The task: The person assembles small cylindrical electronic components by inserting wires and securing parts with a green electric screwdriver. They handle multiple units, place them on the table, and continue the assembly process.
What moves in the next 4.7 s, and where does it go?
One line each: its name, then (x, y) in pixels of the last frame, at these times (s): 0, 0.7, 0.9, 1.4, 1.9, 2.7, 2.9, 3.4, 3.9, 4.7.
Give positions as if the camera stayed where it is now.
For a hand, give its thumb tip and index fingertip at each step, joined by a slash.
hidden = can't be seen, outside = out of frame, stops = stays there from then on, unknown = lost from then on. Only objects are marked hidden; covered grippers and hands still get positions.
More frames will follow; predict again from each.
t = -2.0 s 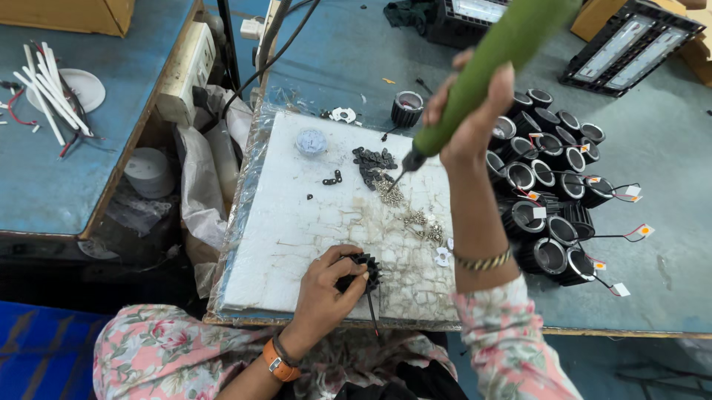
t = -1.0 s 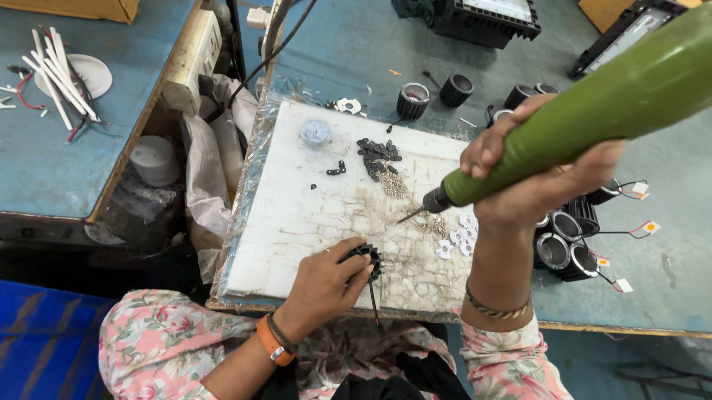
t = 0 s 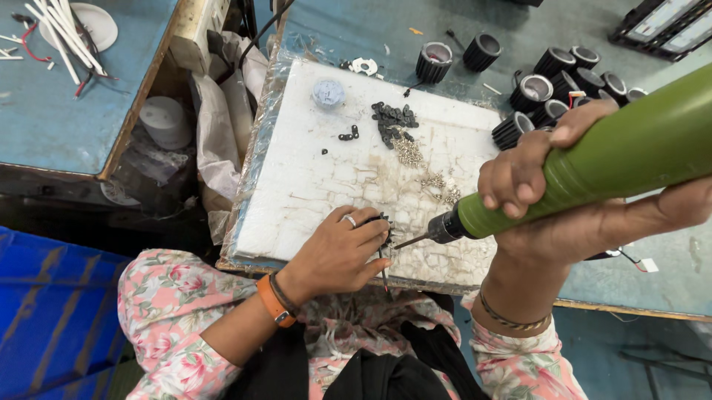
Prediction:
green electric screwdriver: (601, 161) (599, 151) (591, 148) (589, 150) (597, 163) (601, 164) (595, 164) (583, 159) (571, 153) (561, 138)
left hand: (386, 264)/(382, 238) (384, 251)/(380, 239) (383, 251)/(381, 238) (385, 250)/(382, 238) (379, 249)/(380, 239) (373, 243)/(374, 234) stops
right hand: outside/(560, 162) outside/(541, 165) outside/(540, 162) outside/(541, 163) outside/(564, 159) outside/(550, 168) outside/(548, 166) (681, 208)/(525, 163) (633, 211)/(502, 167) (589, 206)/(472, 154)

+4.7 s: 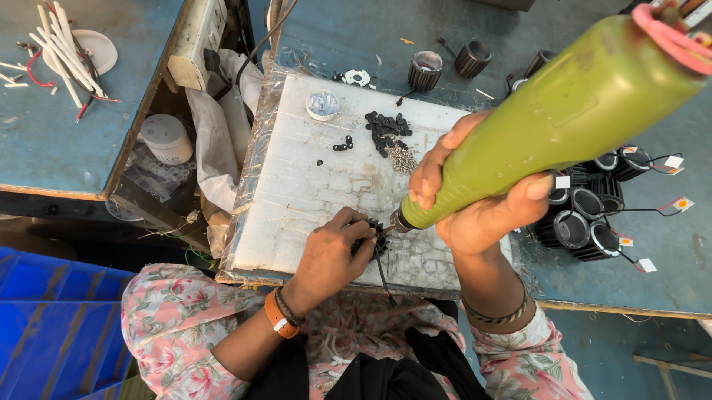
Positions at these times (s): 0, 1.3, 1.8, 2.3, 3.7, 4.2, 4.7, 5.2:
green electric screwdriver: (534, 128) (491, 83) (596, 152) (586, 165) (556, 135) (543, 130) (528, 146) (515, 148)
left hand: (372, 240)/(371, 233) (365, 234)/(364, 221) (376, 235)/(371, 226) (375, 242)/(368, 234) (387, 265)/(376, 231) (383, 262)/(373, 231) stops
right hand: (561, 191)/(455, 148) (510, 109)/(444, 86) outside/(561, 146) outside/(582, 147) (648, 179)/(502, 144) (613, 177)/(480, 140) (591, 184)/(462, 156) (568, 185)/(441, 154)

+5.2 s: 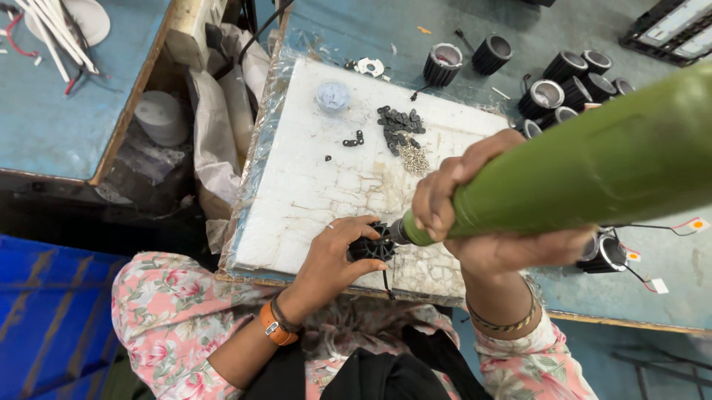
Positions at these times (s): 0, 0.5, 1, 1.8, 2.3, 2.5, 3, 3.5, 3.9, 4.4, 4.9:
green electric screwdriver: (556, 180) (623, 172) (590, 160) (587, 168) (565, 185) (553, 196) (564, 142) (667, 166) (652, 163) (655, 162) (600, 192)
black finned cylindrical housing with wire: (372, 243) (372, 247) (373, 246) (373, 245) (372, 242) (373, 240) (372, 241) (367, 239) (366, 240) (373, 248) (380, 259)
left hand: (384, 268)/(372, 236) (376, 273)/(376, 230) (378, 270)/(378, 221) (376, 269)/(379, 220) (375, 266)/(377, 219) (375, 265)/(376, 216) (376, 267)/(375, 210) (371, 253)/(372, 208) (372, 257)/(369, 211) (382, 278)/(377, 227) (383, 284)/(384, 234)
right hand: (615, 229)/(469, 175) outside/(555, 168) (671, 212)/(519, 164) (667, 221)/(511, 178) (656, 251)/(498, 184) (656, 258)/(491, 193) (655, 192)/(515, 158) outside/(606, 177) outside/(590, 171) outside/(599, 157) outside/(530, 192)

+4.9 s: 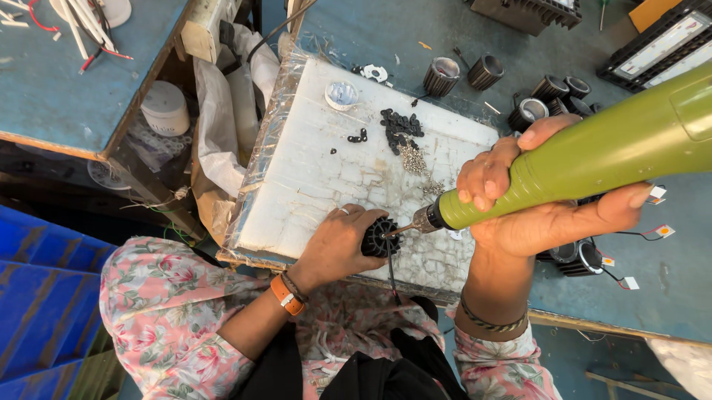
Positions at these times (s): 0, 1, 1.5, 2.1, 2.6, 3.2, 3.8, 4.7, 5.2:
green electric screwdriver: (584, 156) (546, 189) (550, 164) (542, 192) (533, 187) (609, 156) (586, 156) (559, 198) (519, 212)
black finned cylindrical housing with wire: (380, 238) (379, 240) (376, 242) (377, 239) (377, 239) (380, 240) (382, 240) (380, 233) (375, 221)
right hand: (672, 207)/(525, 159) (612, 249)/(487, 181) (625, 215)/(484, 173) (628, 255)/(479, 185) (604, 244)/(476, 183) (697, 203)/(563, 154) (673, 199)/(525, 155) (649, 236)/(530, 182) (584, 225)/(545, 192)

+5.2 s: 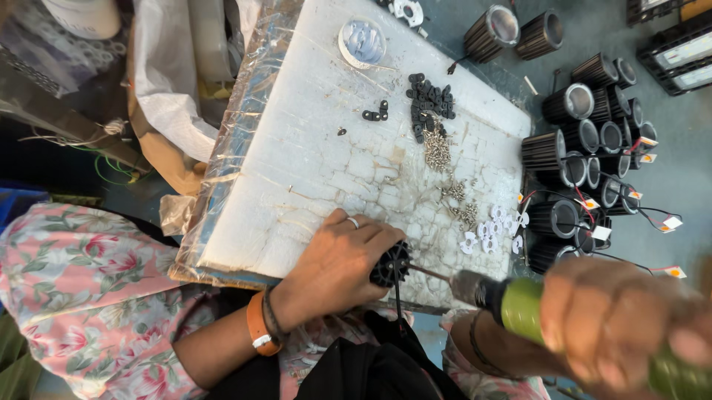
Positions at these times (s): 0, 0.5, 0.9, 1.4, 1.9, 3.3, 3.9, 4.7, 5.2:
green electric screwdriver: (612, 337) (711, 343) outside outside outside outside outside outside (633, 362)
black finned cylindrical housing with wire: (389, 263) (385, 277) (389, 268) (396, 354) (396, 354) (404, 291) (402, 288) (399, 284) (399, 268)
left hand: (387, 286)/(400, 236) (385, 293)/(390, 241) (391, 292)/(383, 238) (408, 364)/(438, 262) (486, 350)/(469, 335) (399, 305)/(415, 243) (399, 300)/(414, 244) (399, 297)/(406, 244) (397, 290)/(408, 233)
right hand: outside/(676, 341) outside outside outside outside outside/(704, 317) outside/(686, 300) outside/(635, 313) outside/(679, 359)

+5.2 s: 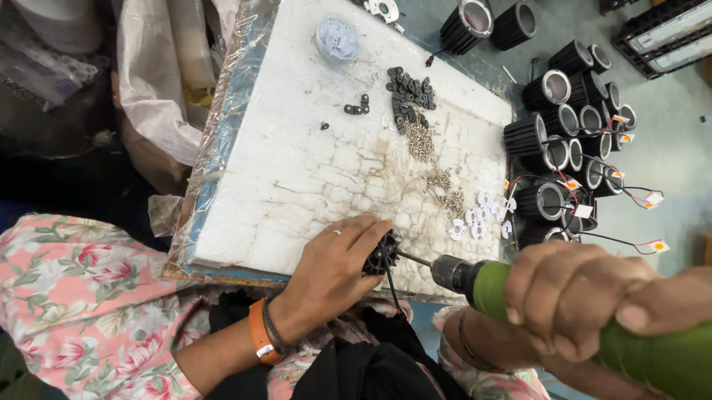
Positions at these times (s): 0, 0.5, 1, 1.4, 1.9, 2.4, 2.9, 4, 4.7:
green electric screwdriver: (601, 322) (672, 245) (704, 274) (682, 281) (697, 299) (669, 305) (641, 289) (626, 320) (627, 370)
black finned cylindrical housing with wire: (379, 252) (375, 250) (368, 251) (365, 253) (379, 274) (375, 286) (373, 283) stops
left hand: (381, 277)/(388, 219) (374, 270)/(382, 213) (363, 261)/(375, 211) (366, 262)/(373, 213) (378, 290)/(384, 229) (371, 298)/(384, 245) (372, 295)/(385, 243) (372, 295)/(382, 242) (371, 289)/(382, 239)
right hand: outside/(641, 314) outside/(708, 234) outside/(609, 266) outside/(601, 272) outside/(670, 268) outside/(641, 290) outside/(609, 269) outside/(604, 301) outside/(570, 335)

